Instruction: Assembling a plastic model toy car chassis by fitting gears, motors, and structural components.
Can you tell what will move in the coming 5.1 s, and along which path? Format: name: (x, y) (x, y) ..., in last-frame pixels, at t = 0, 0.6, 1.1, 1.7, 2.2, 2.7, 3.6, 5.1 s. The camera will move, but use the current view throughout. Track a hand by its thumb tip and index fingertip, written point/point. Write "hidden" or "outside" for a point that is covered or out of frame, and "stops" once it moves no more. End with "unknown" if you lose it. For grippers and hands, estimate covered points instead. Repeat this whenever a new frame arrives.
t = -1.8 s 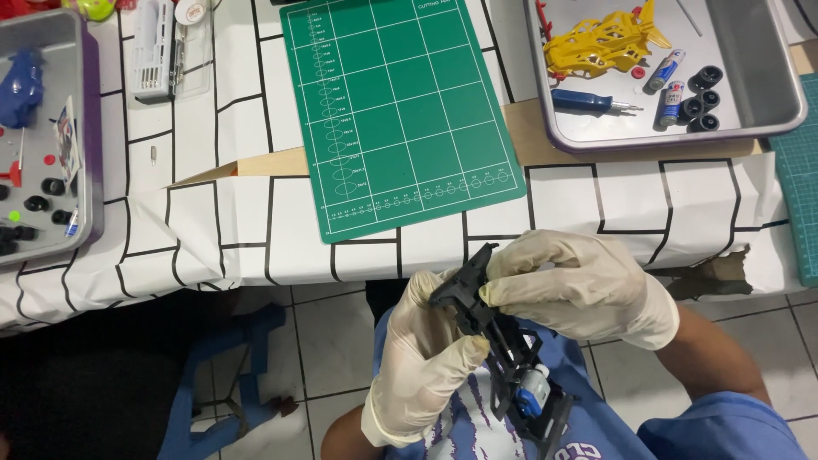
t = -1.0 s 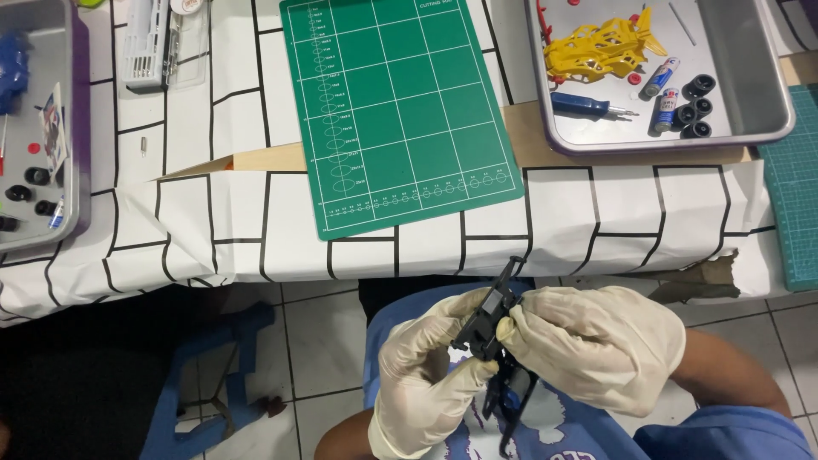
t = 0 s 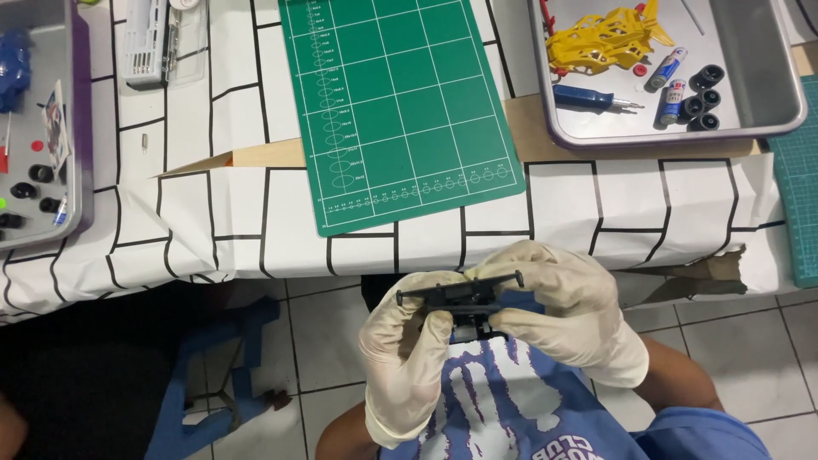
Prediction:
black toy car chassis with motor: (465, 310) (480, 314) (482, 308) (482, 302) (495, 313) (493, 328) (491, 330) (494, 340)
small black gear cover: (463, 308) (478, 309) (478, 304) (478, 294) (485, 271) (477, 265) (486, 267) (485, 276)
left hand: (446, 311)/(455, 286) (459, 313)/(466, 290) (461, 310)/(472, 283) (463, 308)/(468, 276) (461, 288)/(499, 254) (458, 291)/(475, 261) (449, 282)/(477, 247) (458, 300)/(489, 251)
right hand: (494, 323)/(493, 282) (495, 308)/(510, 297) (503, 303)/(502, 276) (508, 288)/(502, 274) (512, 257)/(525, 266) (502, 267)/(503, 249) (490, 270)/(483, 260) (505, 282)/(468, 267)

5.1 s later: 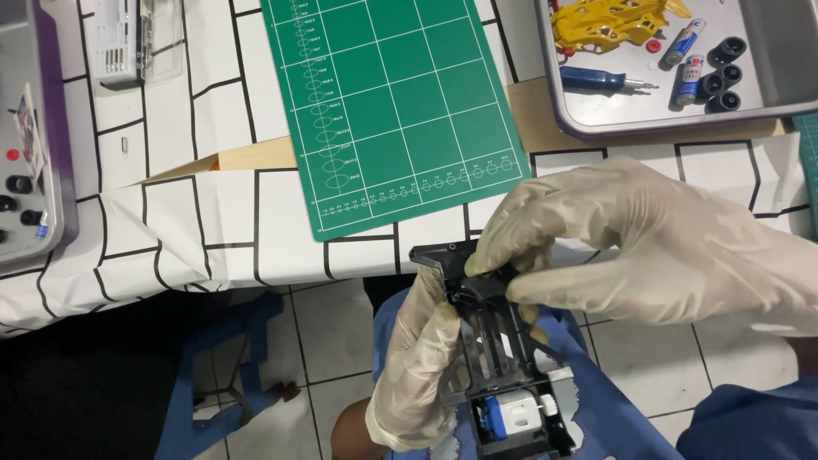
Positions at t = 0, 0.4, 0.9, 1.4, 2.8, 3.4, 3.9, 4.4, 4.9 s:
black toy car chassis with motor: (498, 351) (497, 352) (518, 358) (519, 363) (527, 355) (527, 362) (525, 354) (524, 347) (522, 339)
small black gear cover: (487, 284) (486, 280) (488, 285) (481, 290) (716, 295) (747, 265) (670, 249) (587, 266) (527, 262)
left hand: (458, 311)/(490, 253) (450, 307)/(479, 240) (468, 313)/(498, 276) (469, 309)/(494, 275) (479, 308)/(512, 261) (480, 314)/(512, 268) unknown
right hand: (509, 290)/(468, 275) (502, 290)/(471, 288) (506, 298)/(494, 293) (497, 293)/(500, 300) (765, 326)/(671, 258) (667, 259)/(618, 212) (651, 249)/(601, 184) (594, 269)/(537, 205) (533, 264)/(509, 243)

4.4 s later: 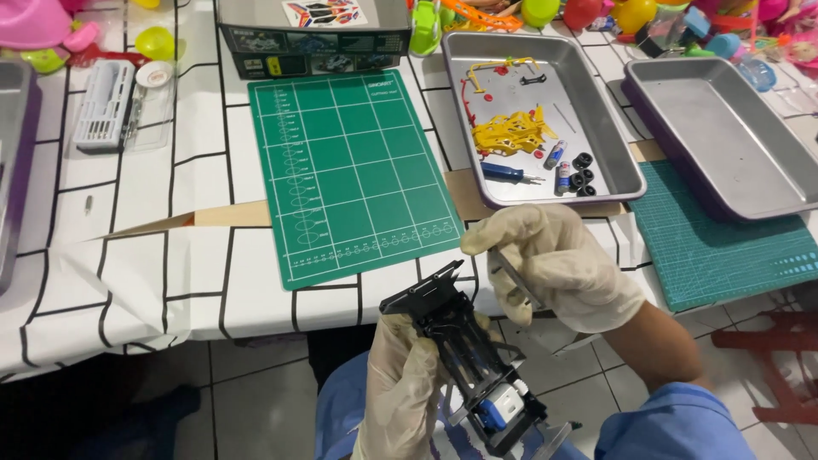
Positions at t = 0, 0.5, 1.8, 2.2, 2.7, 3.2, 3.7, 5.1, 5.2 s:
black toy car chassis with motor: (477, 356) (475, 349) (465, 371) (450, 364) (434, 345) (457, 340) (466, 338) (504, 359) (508, 366)
small black gear cover: (514, 277) (475, 284) (449, 323) (445, 333) (438, 333) (455, 336) (462, 328) hidden hidden
right hand: (518, 277)/(479, 241) (479, 281)/(461, 274) (465, 326)/(468, 312) (470, 340)/(474, 319) (490, 334)/(515, 326) (473, 329)/(485, 295) (481, 313)/(499, 317) (525, 369)/(496, 335) (506, 361)/(498, 334)

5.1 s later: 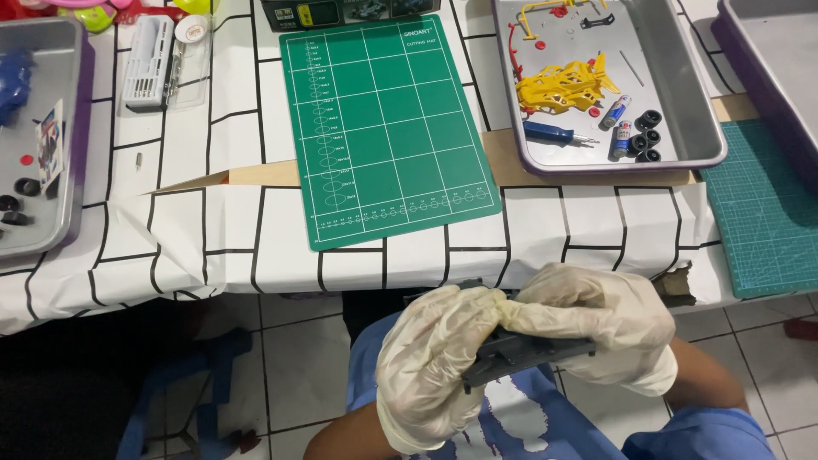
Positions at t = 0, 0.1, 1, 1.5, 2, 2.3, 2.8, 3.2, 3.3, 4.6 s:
black toy car chassis with motor: (521, 342) (524, 352) (522, 335) (471, 291) (475, 299) (502, 307) (508, 333) (476, 261) (461, 223) (408, 178)
small black gear cover: hidden hidden hidden (464, 250) (456, 239) (474, 242) (475, 261) (476, 190) (469, 160) (365, 189)
blue and silver AA battery: (615, 111) (615, 111) (615, 111) (615, 111) (615, 111) (615, 111) (615, 111) (615, 111) (615, 111) (590, 96)
left hand: (479, 378)/(491, 315) (483, 372)/(498, 318) (480, 333)/(481, 316) (443, 256)/(436, 248) (428, 235)/(428, 256) (423, 260)/(401, 245) (446, 278)/(450, 259) (387, 242)/(384, 185) (388, 234)/(397, 171) (361, 250)/(348, 189)
right hand: (547, 354)/(517, 316) (526, 344)/(518, 315) (517, 332)/(509, 298) (493, 247)/(487, 246) (489, 237)/(474, 228) (522, 255)/(499, 235) (526, 305)/(487, 266) (529, 218)/(512, 203) (524, 183)/(510, 175) (612, 115)/(600, 72)

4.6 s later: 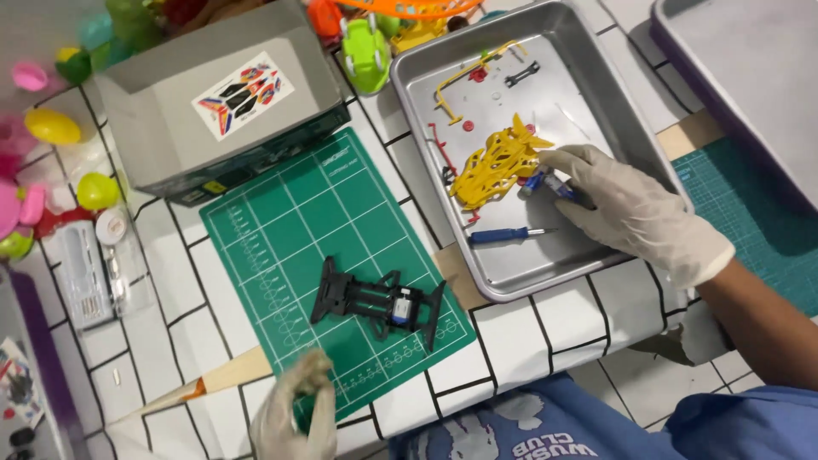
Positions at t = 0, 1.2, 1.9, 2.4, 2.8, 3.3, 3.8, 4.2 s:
black toy car chassis with motor: (376, 303) (376, 303) (386, 303) (390, 308) (389, 309) (400, 307) (399, 311) (407, 311)
small black gear cover: (340, 294) (340, 294) (367, 316) (385, 307) (384, 309) (392, 314) (397, 315) (408, 314)
small black bar-shaped clip: (521, 74) (521, 74) (517, 78) (347, 308) hidden hidden hidden hidden
blue and silver AA battery: (536, 179) (540, 191) (582, 173) stops
left hand: (352, 424)/(321, 352) (356, 384)/(307, 345) (387, 386)/(340, 347) (376, 372)/(320, 322) stops
right hand: (563, 202)/(538, 158) (537, 212)/(526, 193) (531, 84)/(520, 62) (375, 336)/(340, 309) (385, 317)/(365, 299) (390, 310)/(352, 292) (373, 331)/(337, 301) (380, 347)/(332, 312)

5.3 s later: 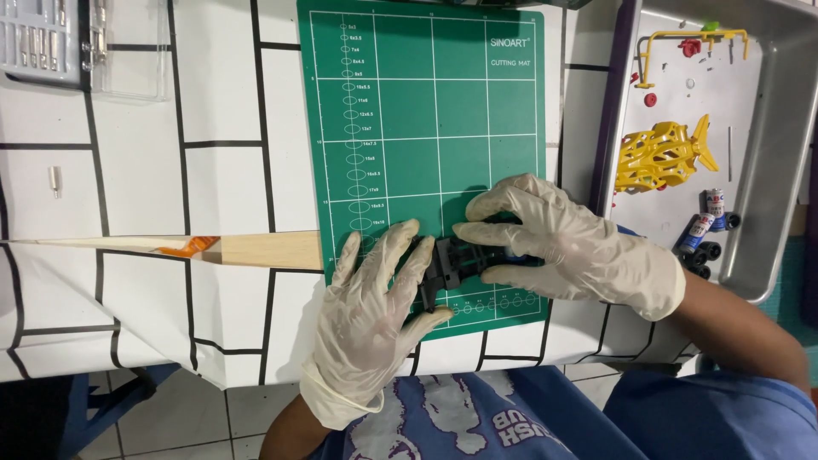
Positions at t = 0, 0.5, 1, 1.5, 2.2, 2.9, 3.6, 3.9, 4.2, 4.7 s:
black toy car chassis with motor: (473, 259) (473, 258) (476, 256) (497, 255) (497, 258) (497, 258) (494, 250) stops
small black gear cover: (446, 263) (445, 264) (448, 263) (473, 273) (472, 278) (473, 279) (507, 318) (507, 318) hidden hidden
black toy wheel: (731, 221) (731, 221) (731, 221) (731, 221) (760, 192) (755, 200) (693, 219) (673, 221) (714, 270) (721, 321)
left hand: (456, 309)/(432, 240) (455, 311)/(430, 238) (455, 309)/(432, 240) (463, 314)/(455, 243) (462, 313)/(457, 249) (460, 311)/(461, 253) (484, 360)/(469, 311) (468, 357)/(452, 313) (576, 337)/(636, 292) (704, 116)/(715, 132)
right hand: (482, 275)/(460, 228) (478, 284)/(460, 217) (481, 281)/(470, 210) (758, 217)/(781, 169) (769, 215)/(767, 188) (760, 214)/(757, 196) (719, 236)/(699, 210) (687, 247)/(683, 210) (723, 288)/(742, 277) (747, 347)/(778, 325)

